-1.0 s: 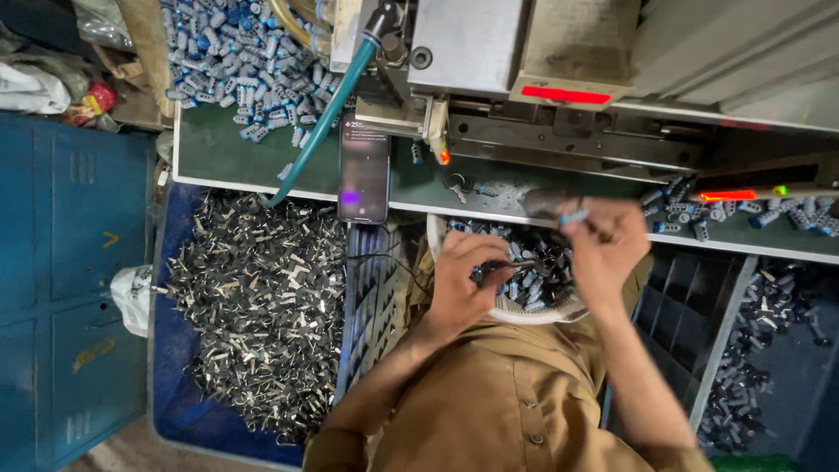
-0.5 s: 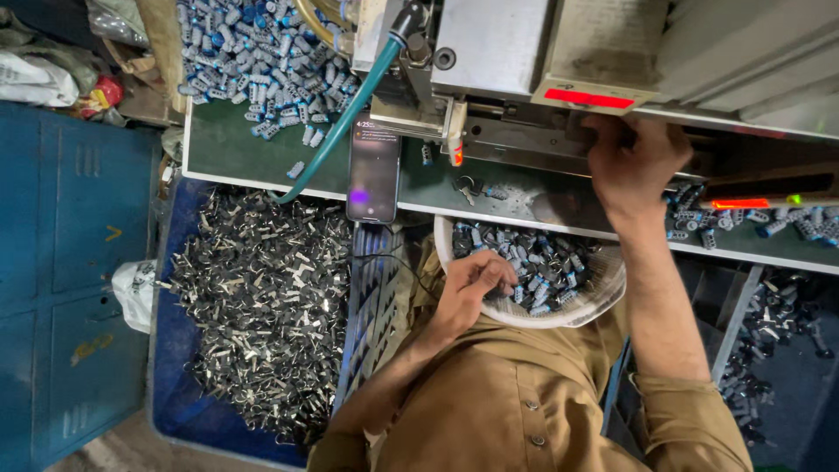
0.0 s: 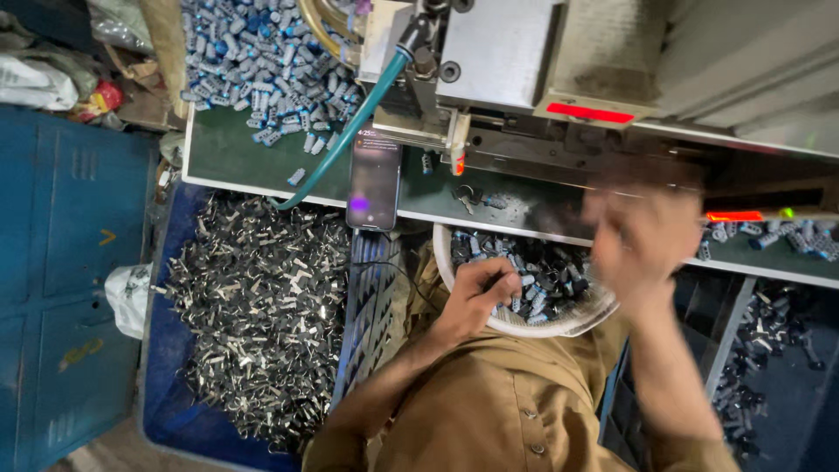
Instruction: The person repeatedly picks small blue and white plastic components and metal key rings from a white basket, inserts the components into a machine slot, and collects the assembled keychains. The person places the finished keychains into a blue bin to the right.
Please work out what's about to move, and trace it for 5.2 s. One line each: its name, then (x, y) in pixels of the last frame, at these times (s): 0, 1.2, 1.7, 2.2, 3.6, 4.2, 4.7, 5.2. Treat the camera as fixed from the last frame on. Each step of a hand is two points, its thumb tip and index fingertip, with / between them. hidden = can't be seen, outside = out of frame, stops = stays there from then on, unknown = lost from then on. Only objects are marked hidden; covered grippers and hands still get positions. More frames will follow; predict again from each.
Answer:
small blue and grey lock cylinder: hidden (522, 264) (521, 272) (563, 245) hidden hidden hidden hidden
small blue and grey lock cylinder: hidden hidden hidden hidden hidden hidden (528, 289) (526, 269)
black-headed keys on rings: (492, 281) (487, 261) (483, 265) (484, 265) hidden hidden hidden hidden
left hand: (515, 275)/(513, 289) (505, 267)/(504, 263) (506, 267)/(505, 263) (493, 276)/(497, 259) (494, 291)/(509, 270) (501, 290)/(515, 286) (516, 285)/(511, 275) (500, 280)/(513, 273)
right hand: (598, 206)/(592, 210) (784, 231)/(778, 230) (513, 274)/(516, 254) (556, 250)/(581, 240) unknown

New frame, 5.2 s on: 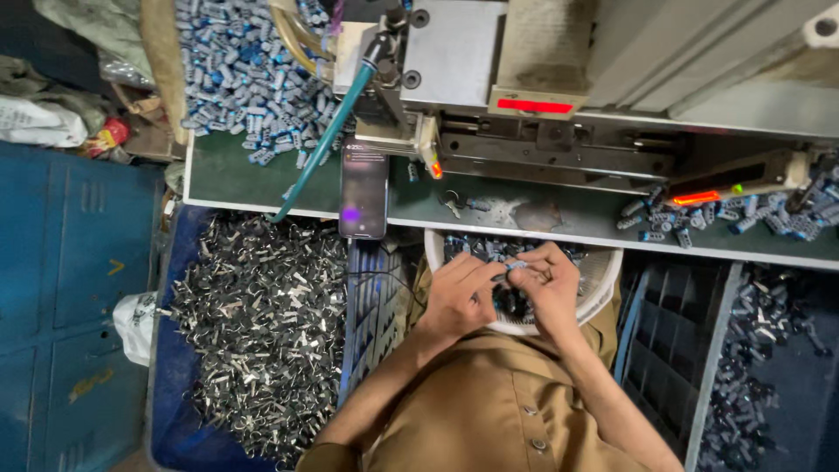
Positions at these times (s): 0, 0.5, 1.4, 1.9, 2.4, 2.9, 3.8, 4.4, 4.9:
small blue and grey lock cylinder: hidden (504, 271) (509, 276) (512, 279) (524, 278) (555, 245) hidden hidden hidden
black-headed keys on rings: hidden (480, 269) (458, 274) (473, 279) (482, 281) (344, 334) hidden hidden hidden
left hand: (492, 274)/(503, 265) (484, 271)/(492, 264) (482, 270)/(483, 283) (495, 276)/(496, 289) (505, 289)/(504, 276) (391, 305)/(417, 332) (479, 285)/(475, 279) (547, 277)/(531, 268) (547, 281)/(541, 274)
right hand: (514, 272)/(523, 256) (595, 158)/(595, 143) (768, 243)/(791, 227) (555, 273)/(562, 248) (525, 283)/(536, 269) (553, 247)/(575, 243) (607, 271)/(597, 254) (777, 212)/(779, 210) (576, 280)/(576, 257)

